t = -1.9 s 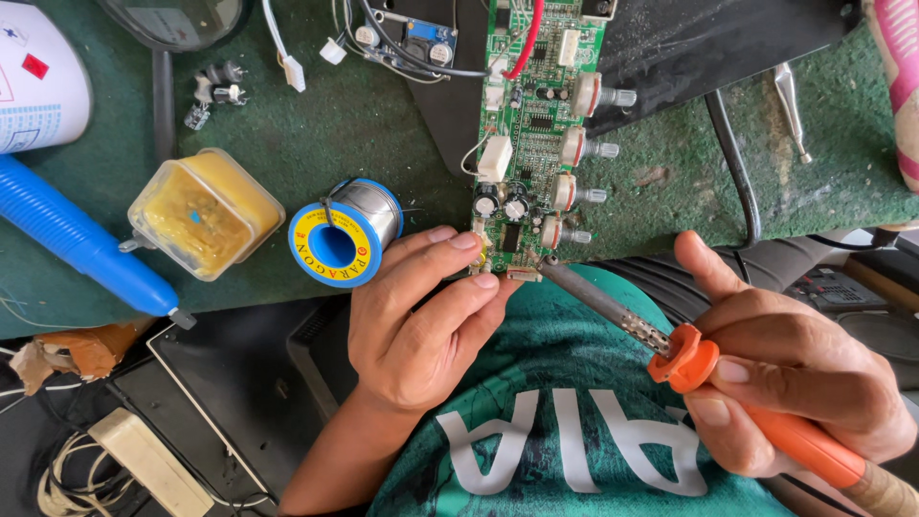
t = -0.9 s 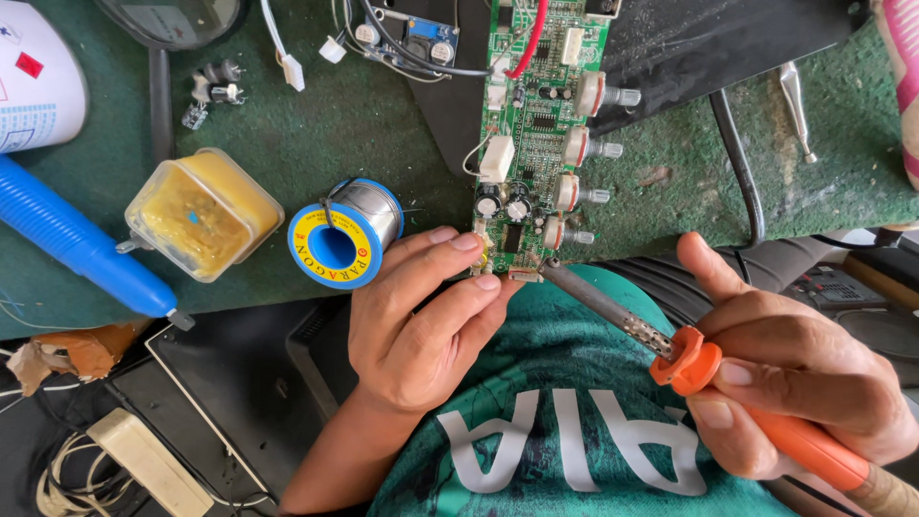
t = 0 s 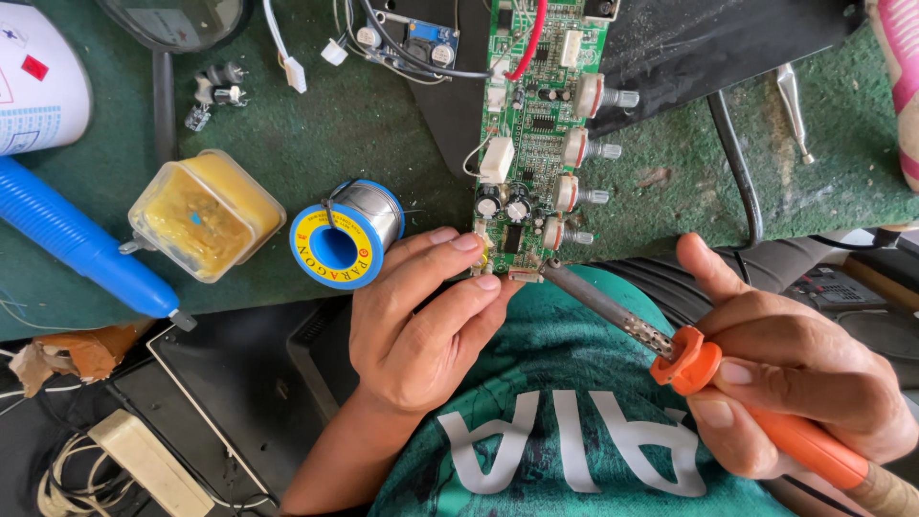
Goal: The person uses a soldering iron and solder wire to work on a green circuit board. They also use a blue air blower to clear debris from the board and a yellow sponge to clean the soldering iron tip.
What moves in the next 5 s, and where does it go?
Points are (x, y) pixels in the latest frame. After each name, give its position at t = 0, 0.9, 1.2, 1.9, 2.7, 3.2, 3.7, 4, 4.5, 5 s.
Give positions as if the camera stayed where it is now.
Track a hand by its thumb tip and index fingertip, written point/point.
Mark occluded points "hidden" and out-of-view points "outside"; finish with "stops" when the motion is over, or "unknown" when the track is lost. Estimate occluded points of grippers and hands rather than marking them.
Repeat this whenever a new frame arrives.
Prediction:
orange-handled soldering iron: (704, 371) (704, 372) (706, 373) (707, 373) (770, 463) (772, 447) (794, 510) (737, 499) (814, 462) (746, 410)
blue spool of solder wire: (346, 234) (346, 234) (346, 234) (346, 234) (346, 234) (346, 234) (492, 481) (518, 467) (373, 393) (432, 394)
left hand: (510, 284)/(486, 281) (515, 281)/(488, 280) (512, 284)/(488, 279) (515, 283)/(487, 283) (509, 283)/(477, 269) (372, 331)/(251, 303) outside outside/(537, 493) (451, 396)/(361, 415) (485, 350)/(413, 401)
right hand: (710, 399)/(724, 381) (710, 400)/(727, 385) (713, 402)/(724, 384) (713, 401)/(733, 386) (788, 495)/(803, 477) (786, 464)/(804, 448) outside (642, 493)/outside outside/(820, 501) (760, 432)/(788, 416)

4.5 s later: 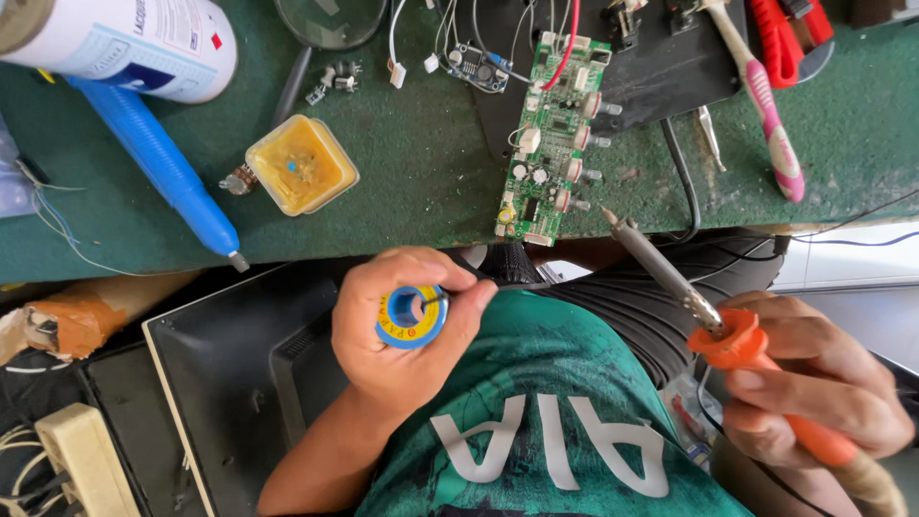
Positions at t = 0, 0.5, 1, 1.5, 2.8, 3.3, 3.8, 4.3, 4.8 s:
orange-handled soldering iron: (742, 353) (696, 328) (678, 313) (678, 311) (680, 311) (679, 312) (680, 311) (690, 319) (682, 312)
blue spool of solder wire: (412, 313) (456, 324) (464, 327) (468, 328) (455, 326) stops
left hand: (488, 292)/(433, 278) (510, 273)/(467, 280) (515, 267)/(475, 280) (519, 266)/(484, 281) (505, 266)/(465, 282) stops
right hand: (755, 423)/(749, 384) (706, 344)/(723, 324) (692, 323)/(708, 307) (693, 319)/(706, 304) (689, 323)/(705, 305) (689, 324)/(707, 307) (689, 324)/(703, 305) (701, 333)/(719, 316) (690, 326)/(708, 309)

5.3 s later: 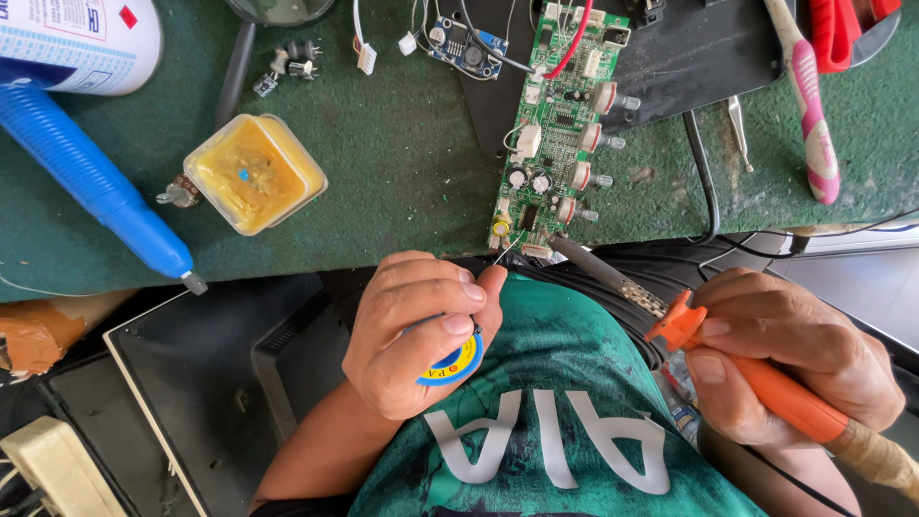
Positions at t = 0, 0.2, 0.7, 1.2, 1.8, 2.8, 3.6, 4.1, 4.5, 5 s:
orange-handled soldering iron: (694, 333) (703, 338) (695, 333) (693, 333) (693, 336) (694, 333) (692, 331) (694, 328) (695, 332) (707, 347)
blue spool of solder wire: (448, 350) (449, 351) (460, 346) (463, 346) (433, 350) (368, 311) (448, 339) (429, 337) (393, 212) (390, 200)
left hand: (503, 289)/(460, 321) (505, 290)/(462, 322) (515, 285)/(479, 316) (516, 281)/(485, 314) (491, 287)/(443, 317) (438, 252)/(355, 278) (509, 288)/(466, 306) (494, 287)/(435, 311) (449, 202)/(401, 178) (52, 193)/outside
right hand: (704, 347)/(725, 332) (715, 354)/(736, 339) (704, 348)/(726, 332) (701, 346)/(717, 330) (703, 349)/(719, 333) (703, 353)/(717, 328) (693, 353)/(712, 327) (698, 347)/(710, 326) (703, 345)/(716, 329) (716, 362)/(730, 351)

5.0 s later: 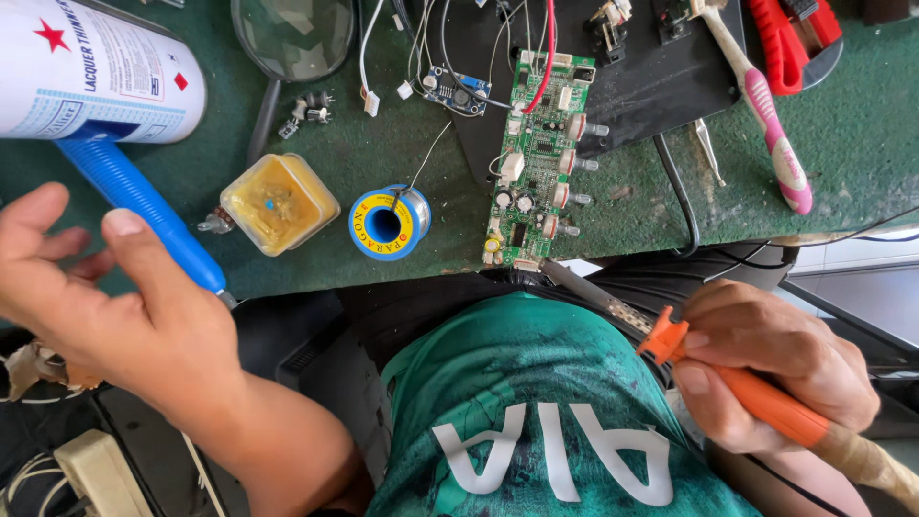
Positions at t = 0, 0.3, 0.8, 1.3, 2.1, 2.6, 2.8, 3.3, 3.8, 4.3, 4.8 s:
orange-handled soldering iron: (681, 346) (695, 389) (754, 486) (762, 409) (856, 423) (875, 502) (694, 501) (803, 342) (696, 321) (687, 317) (686, 316)
blue desoldering pump with yellow plunger: (126, 194) (128, 207) (23, 440) (410, 389) (530, 407) (549, 412) (562, 405) (307, 402) (466, 438) (511, 404) (511, 381)
left hand: (114, 221)/(54, 194) (160, 216)/(66, 203) (55, 506)/outside (440, 440)/(401, 336) (541, 492)/(521, 366) (581, 503)/(539, 381) outside/(597, 393) (313, 516)/(390, 342) (363, 470)/(440, 476) outside/(444, 387) outside/(457, 360)
right hand: (689, 359)/(703, 349) (701, 403)/(707, 383) outside/(759, 516) (781, 428)/(782, 411) (897, 469)/(883, 431) outside outside/(710, 512) (825, 377)/(819, 349) (708, 338)/(712, 316) (695, 335)/(700, 314) (695, 332)/(701, 315)

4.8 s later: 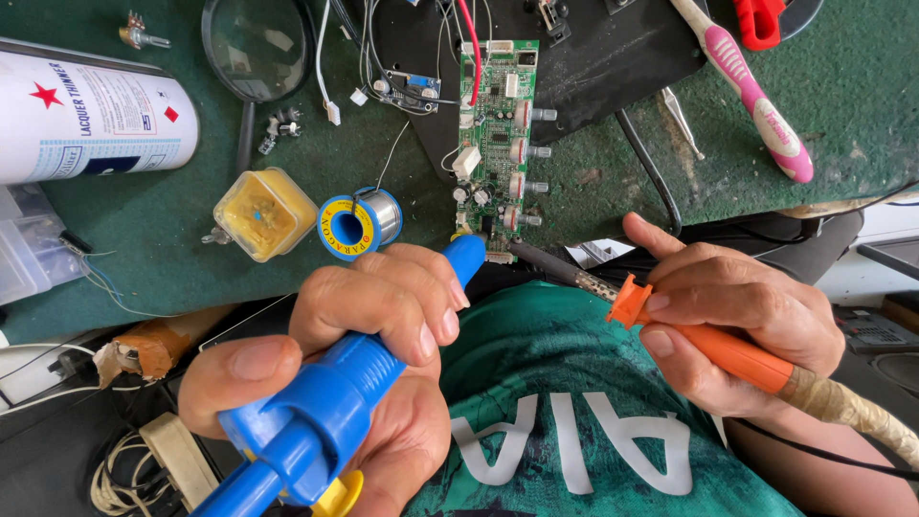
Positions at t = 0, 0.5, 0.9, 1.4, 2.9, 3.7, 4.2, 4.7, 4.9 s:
orange-handled soldering iron: (648, 310) (648, 309) (647, 310) (647, 310) (648, 309) (650, 309) (692, 336) (850, 419) (696, 511)
blue desoldering pump with yellow plunger: (335, 395) (335, 390) (333, 389) (341, 390) (356, 395) (379, 398) (362, 477) (498, 396) (529, 409)
left hand: outside/(267, 378) (288, 345)/(409, 352) (290, 351)/(404, 356) (416, 456)/(285, 378) (323, 364)/(397, 360) (376, 386)/(428, 357) (380, 446)/(318, 496) (530, 466)/(509, 373) (602, 504)/(560, 380)
right hand: (655, 327)/(665, 309) (655, 327)/(661, 309) (658, 328)/(663, 308) (653, 327)/(663, 309) (652, 328)/(663, 311) (655, 328)/(664, 312) (706, 353)/(707, 331) outside/(898, 430) outside

